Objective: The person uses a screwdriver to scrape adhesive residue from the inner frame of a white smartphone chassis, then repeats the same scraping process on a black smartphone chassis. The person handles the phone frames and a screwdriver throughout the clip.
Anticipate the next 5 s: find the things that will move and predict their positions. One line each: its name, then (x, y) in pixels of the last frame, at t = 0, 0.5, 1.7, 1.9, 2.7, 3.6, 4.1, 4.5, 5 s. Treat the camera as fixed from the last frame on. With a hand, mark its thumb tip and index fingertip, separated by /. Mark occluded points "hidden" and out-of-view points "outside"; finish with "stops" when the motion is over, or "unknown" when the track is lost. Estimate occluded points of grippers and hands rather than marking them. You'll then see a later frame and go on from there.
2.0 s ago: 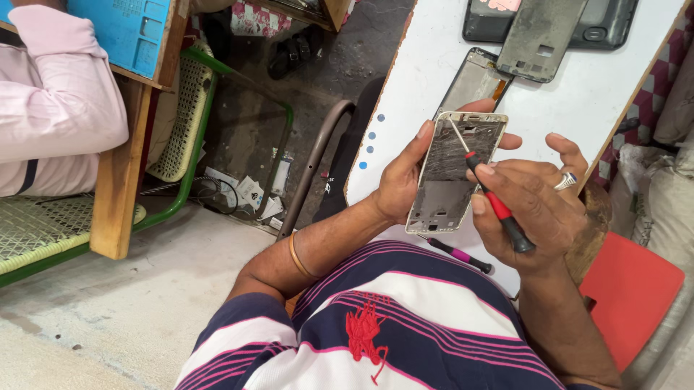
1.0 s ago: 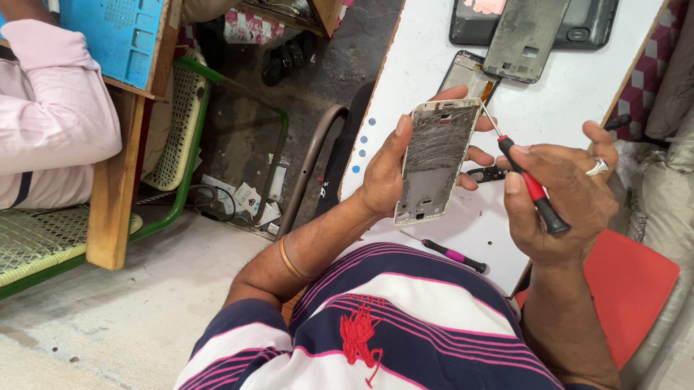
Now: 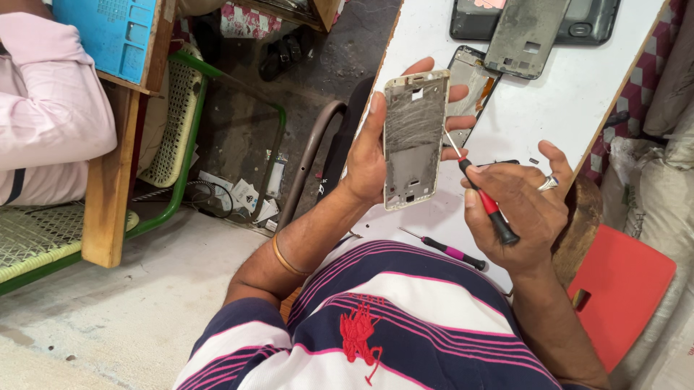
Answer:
white smartphone chassis: (415, 140) (391, 113) (399, 97) (403, 100) (424, 117) (430, 121) (426, 115) (427, 117) (438, 130)
red and black screwdriver: (485, 198) (465, 212) (452, 228) (451, 233) (454, 227) (455, 224) (455, 224) (456, 222) (464, 222)
left hand: (374, 99)/(429, 62) (339, 73)/(393, 36) (345, 67)/(395, 22) (350, 58)/(402, 24) (382, 55)/(443, 36) (386, 60)/(447, 42) (381, 63)/(437, 40) (374, 66)/(436, 42) (384, 74)/(453, 54)
right hand: (472, 188)/(471, 175) (453, 204)/(450, 196) (437, 222)/(433, 210) (437, 227)/(430, 214) (438, 227)/(432, 210) (439, 221)/(434, 207) (440, 221)/(435, 207) (439, 216)/(437, 200) (445, 216)/(446, 197)

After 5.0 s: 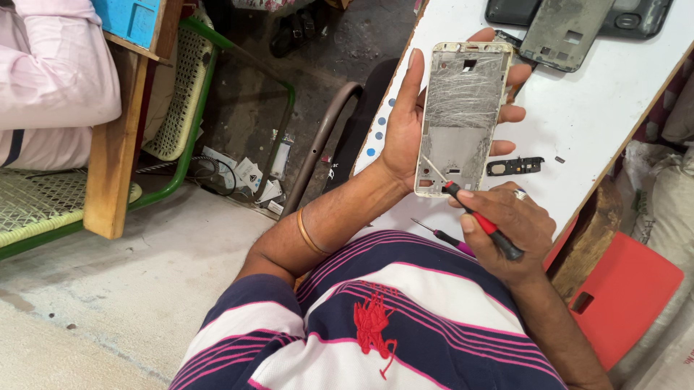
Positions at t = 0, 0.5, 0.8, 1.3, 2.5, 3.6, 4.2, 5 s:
white smartphone chassis: (462, 120) (467, 131) (472, 142) (479, 162) (423, 85) (467, 164) (458, 154) (424, 102)
red and black screwdriver: (481, 219) (476, 217) (483, 215) (507, 203) (436, 230) (502, 202) (543, 183) (493, 210)
left hand: (411, 55)/(486, 39) (427, 69)/(494, 53) (435, 83)/(504, 69) (455, 108)/(514, 104) (372, 44)/(432, 7) (440, 109)/(507, 103) (424, 104)/(489, 87) (373, 58)/(437, 21)
right hand: (461, 210)/(465, 191) (458, 210)/(463, 190) (466, 206)/(471, 187) (492, 191)/(501, 171) (423, 226)/(421, 214) (481, 187)/(488, 173) (527, 168)/(536, 148) (480, 197)/(479, 181)

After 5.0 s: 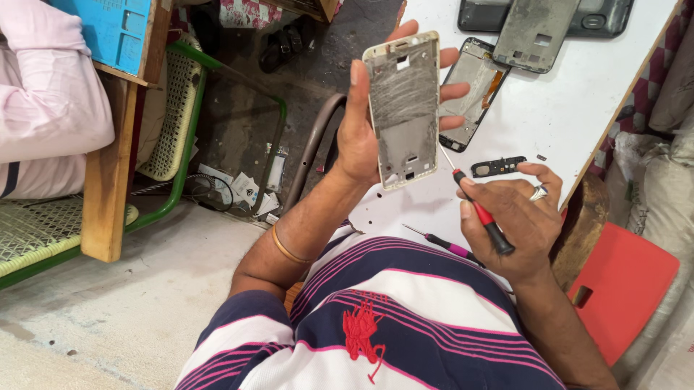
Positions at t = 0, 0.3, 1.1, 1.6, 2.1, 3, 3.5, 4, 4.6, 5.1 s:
white smartphone chassis: (404, 110) (390, 98) (441, 134) (463, 169) (464, 168) (427, 114) (408, 105) (425, 145) (448, 172) (440, 164)
red and black screwdriver: (480, 210) (473, 219) (466, 226) (496, 196) (499, 197) (446, 236) (441, 238) (512, 211) (486, 203) (522, 189)
left hand: (352, 72)/(411, 32) (333, 60)/(391, 20) (397, 76)/(462, 60) (436, 115)/(498, 109) (438, 115)/(499, 109) (381, 72)/(438, 41) (358, 60)/(412, 27) (380, 92)/(442, 72) (417, 121)/(478, 112) (406, 111)/(469, 99)
right hand: (467, 198)/(464, 183) (458, 211)/(457, 197) (448, 217)/(451, 201) (478, 185)/(486, 166) (481, 185)/(485, 168) (431, 231)/(426, 216) (427, 231)/(422, 220) (494, 198)/(500, 183) (464, 190)/(469, 176) (505, 175)/(511, 159)

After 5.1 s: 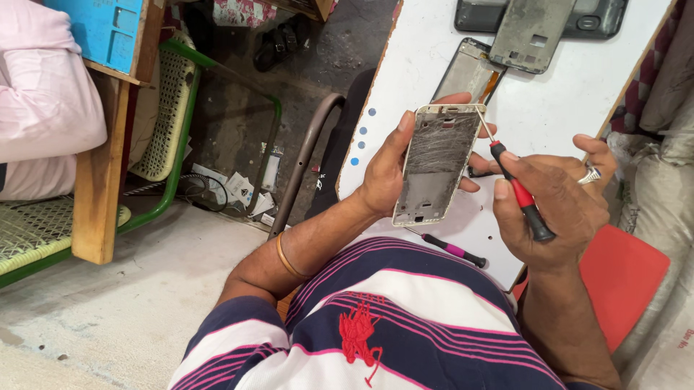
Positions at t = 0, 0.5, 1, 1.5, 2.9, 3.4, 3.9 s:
white smartphone chassis: (437, 165) (436, 160) (430, 151) (404, 126) (425, 112) (452, 153) (462, 166)
red and black screwdriver: (518, 190) (524, 187) (504, 195) (474, 212) (477, 242) (501, 200) (505, 193)
left hand: (403, 111)/(466, 99) (399, 108)/(462, 93) (394, 106)/(452, 77) (354, 81)/(414, 47) (376, 62)/(432, 35) (413, 92)/(471, 87) (431, 111)/(491, 102)
right hand: (501, 175)/(508, 159) (507, 172)/(512, 155) (490, 180)/(492, 166) (461, 201)/(459, 189) (460, 235)/(454, 221) (484, 187)/(486, 171) (485, 179)/(491, 162)

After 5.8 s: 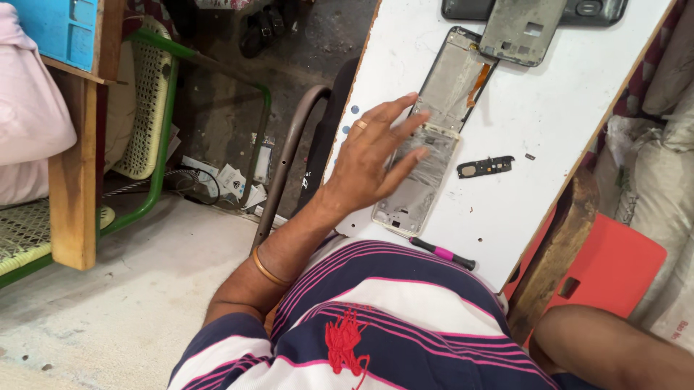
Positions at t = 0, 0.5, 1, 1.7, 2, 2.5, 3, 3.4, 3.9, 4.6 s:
left hand: (421, 151)/(424, 113) (366, 123)/(359, 92) (327, 134)/(320, 106) (378, 184)/(364, 128) (389, 198)/(370, 129) (380, 172)/(383, 145) (311, 155)/(350, 130) (311, 149)/(348, 136) (316, 140)/(351, 122) (310, 153)/(348, 127)

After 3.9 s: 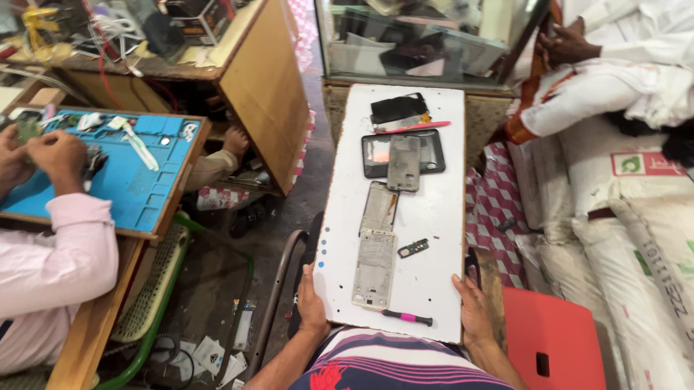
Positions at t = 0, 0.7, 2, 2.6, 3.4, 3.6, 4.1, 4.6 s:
red and black screwdriver: hidden hidden (494, 269) (465, 252) (444, 208) (421, 222) (431, 224) (443, 226)
black smartphone chassis: (403, 163) (403, 163) (403, 163) (403, 163) (403, 212) (397, 219) (387, 218) (378, 225)
left hand: (302, 255)/(324, 246) (298, 263)/(323, 251) (318, 249)/(320, 239) (379, 219)/(363, 190) (388, 197)/(384, 173) (382, 196)/(377, 177) (362, 217)/(386, 191) (339, 201)/(385, 193)
right hand: (451, 264)/(439, 256) (452, 265)/(436, 266) (483, 269)/(495, 249) (451, 248)/(454, 237) (454, 225)/(444, 217) (430, 235)/(424, 233) (421, 242)/(415, 242) (437, 229)/(438, 220)

